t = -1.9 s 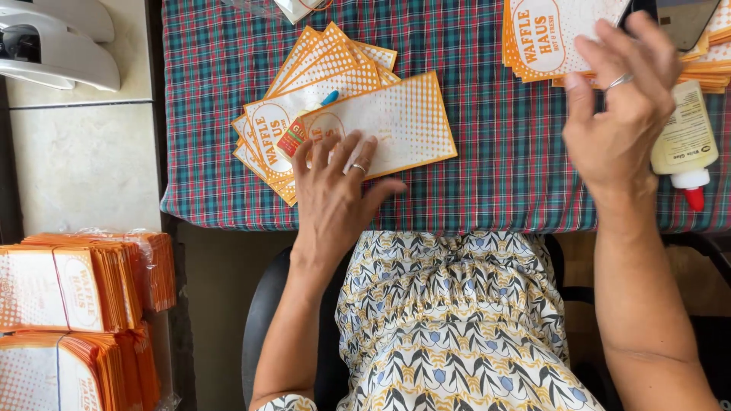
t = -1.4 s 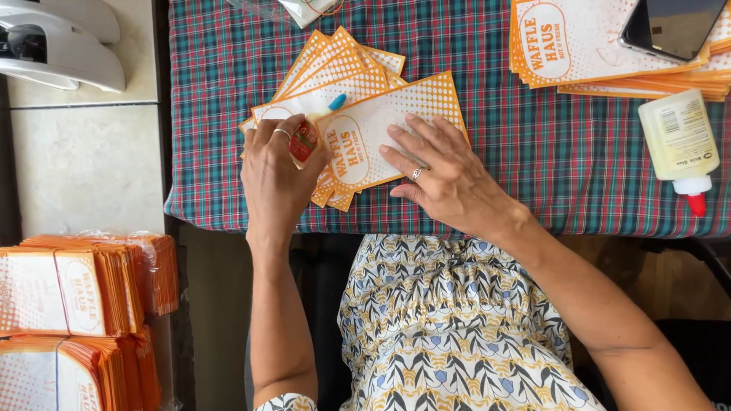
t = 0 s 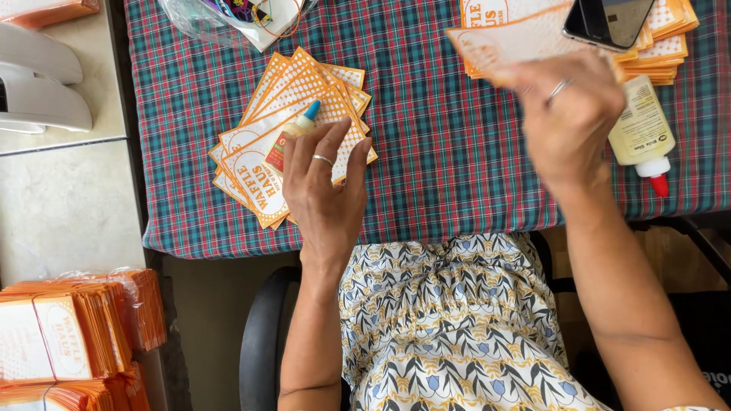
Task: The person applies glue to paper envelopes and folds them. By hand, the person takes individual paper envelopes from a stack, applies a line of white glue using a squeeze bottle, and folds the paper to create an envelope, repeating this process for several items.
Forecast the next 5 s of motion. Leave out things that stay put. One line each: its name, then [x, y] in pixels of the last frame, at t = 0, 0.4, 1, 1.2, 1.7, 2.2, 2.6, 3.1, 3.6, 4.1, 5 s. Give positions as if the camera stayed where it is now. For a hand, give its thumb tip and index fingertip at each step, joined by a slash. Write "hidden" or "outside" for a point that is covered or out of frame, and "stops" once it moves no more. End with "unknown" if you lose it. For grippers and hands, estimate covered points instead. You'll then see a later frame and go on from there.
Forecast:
orange and white paper envelope: [528, 43] [451, 131] [457, 130] [446, 131] [457, 134] [470, 131] [466, 137] stops
left hand: [364, 140]/[350, 123] [452, 174]/[451, 156] [448, 164]/[446, 162] [434, 154]/[439, 152] [444, 149]/[443, 149] [429, 179]/[457, 168] [394, 172]/[421, 170] [417, 187]/[422, 171] [423, 194]/[424, 166] [423, 198]/[422, 168] [424, 210]/[422, 170]
right hand: [526, 53]/[507, 71] [491, 166]/[466, 156] [577, 154]/[544, 149] [541, 152]/[504, 142] [539, 163]/[513, 172] [471, 197]/[453, 186] [453, 216]/[436, 193] [429, 234]/[418, 203] stops

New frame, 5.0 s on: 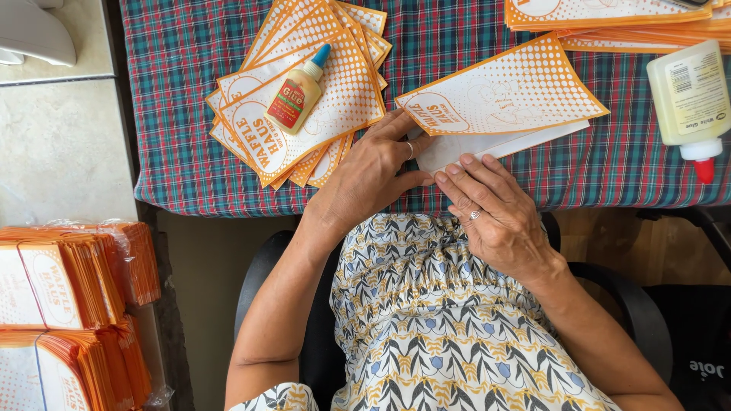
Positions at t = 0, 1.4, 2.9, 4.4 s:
left hand: [438, 180]/[440, 136] [437, 178]/[437, 133] [440, 171]/[467, 171] [434, 181]/[429, 83]
right hand: [446, 204]/[435, 175] [465, 208]/[452, 172] [529, 187]/[527, 158] [554, 175]/[581, 126]

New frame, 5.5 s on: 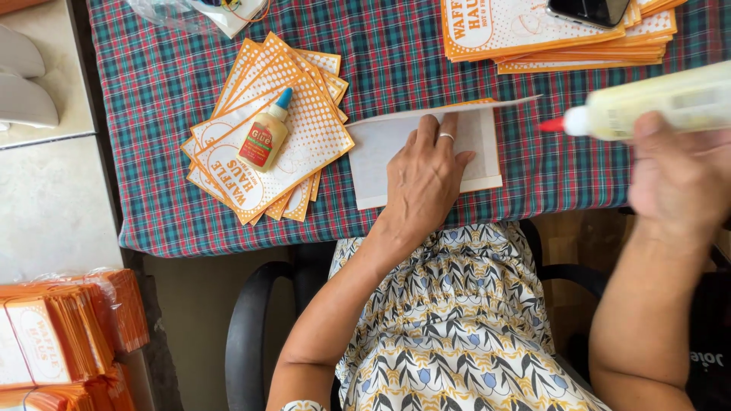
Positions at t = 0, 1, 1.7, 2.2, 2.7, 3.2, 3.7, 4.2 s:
orange and white paper envelope: [425, 151] [426, 151] [426, 150] [420, 153] [420, 153] [420, 151] [423, 152] [436, 161]
large white glue bottle with red nozzle: [657, 106] [578, 105] [585, 164] [470, 194] [523, 159] [601, 114] [608, 119] [608, 119]
left hand: [471, 154]/[451, 115] [481, 177]/[451, 134] [476, 173]/[451, 136] [451, 137]/[429, 166] [429, 140]/[450, 147] [405, 214]/[409, 220] [377, 202]/[387, 190] [387, 197]/[389, 191]
right hand: [648, 117]/[686, 76] [556, 113]/[605, 88] [563, 171]/[607, 154] [458, 198]/[484, 186] [523, 170]/[556, 132] [620, 105]/[656, 85] [487, 187]/[479, 183] [512, 189]/[521, 168]

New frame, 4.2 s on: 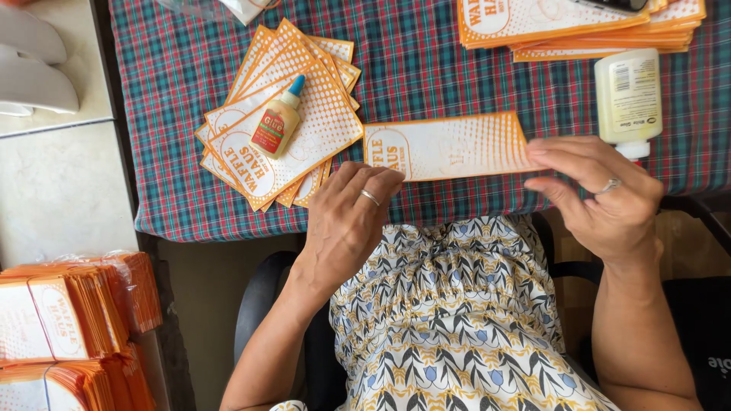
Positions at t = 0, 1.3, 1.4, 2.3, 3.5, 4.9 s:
orange and white paper envelope: [448, 147] [485, 143] [472, 141] [459, 147] [458, 147] [199, 112]
left hand: [397, 183]/[399, 177] [390, 179]/[403, 167] [400, 186]/[402, 180] [398, 193]/[403, 188] [455, 142]/[467, 123] [192, 183]/[151, 133]
right hand: [525, 177]/[535, 155] [598, 157]/[595, 158] [560, 174]/[551, 181] [520, 181]/[525, 181] [530, 193]/[523, 113] [291, 131]/[257, 113]

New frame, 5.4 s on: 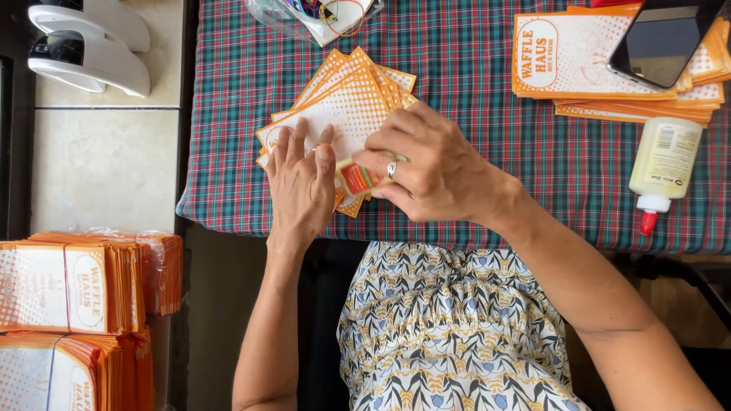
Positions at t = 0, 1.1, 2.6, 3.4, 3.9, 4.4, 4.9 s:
orange and white paper envelope: [594, 54] [580, 100] [532, 148] [529, 162] [512, 167] stops
small glue bottle with blue cap: [368, 175] [377, 135] stops
left hand: [324, 148]/[332, 128] [434, 146]/[438, 125] [506, 202]/[519, 198] [470, 184]/[492, 174] [453, 219]/[477, 185] [451, 220]/[481, 180] [444, 221]/[475, 181]
right hand: [367, 196]/[359, 159] [519, 118]/[510, 127] [572, 192]/[535, 166] [454, 252]/[453, 223] [449, 250]/[446, 221] [451, 244]/[446, 222] [454, 243]/[447, 223]

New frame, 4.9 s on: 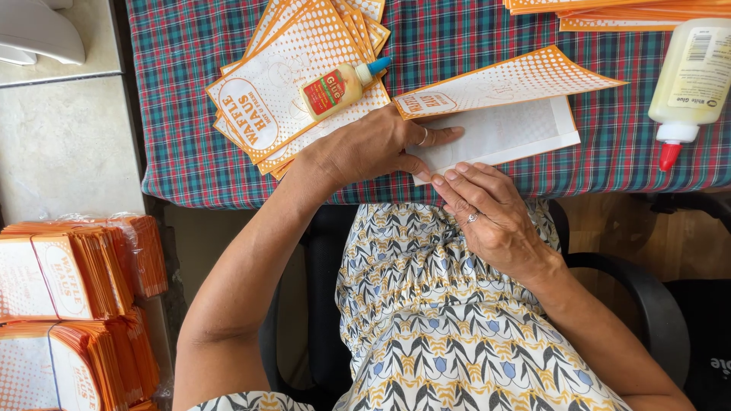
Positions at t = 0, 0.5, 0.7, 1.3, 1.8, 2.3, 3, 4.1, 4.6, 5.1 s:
orange and white paper envelope: [493, 111] [496, 108] [494, 109] [492, 110] [494, 109] [494, 110] [495, 108] [483, 110] [478, 101] [475, 101]
large white glue bottle with red nozzle: [692, 82] [692, 82] [692, 82] [692, 82] [692, 82] [692, 82] [692, 82] [687, 77] [696, 77] [654, 64]
left hand: [430, 179]/[463, 130] [432, 187]/[468, 129] [432, 188]/[469, 128] [426, 183]/[461, 130] [425, 182]/[461, 128] [428, 183]/[462, 129] [425, 182]/[461, 126] [471, 137]/[520, 94] [530, 125]/[507, 92] [532, 156]/[509, 84]
right hand: [442, 203]/[432, 182] [451, 208]/[448, 173] [486, 204]/[496, 165] [464, 223]/[467, 168] [462, 224]/[462, 174] [530, 198]/[550, 151] [468, 198]/[472, 168] [679, 103]/outside [674, 97]/outside [620, 69]/[687, 43]

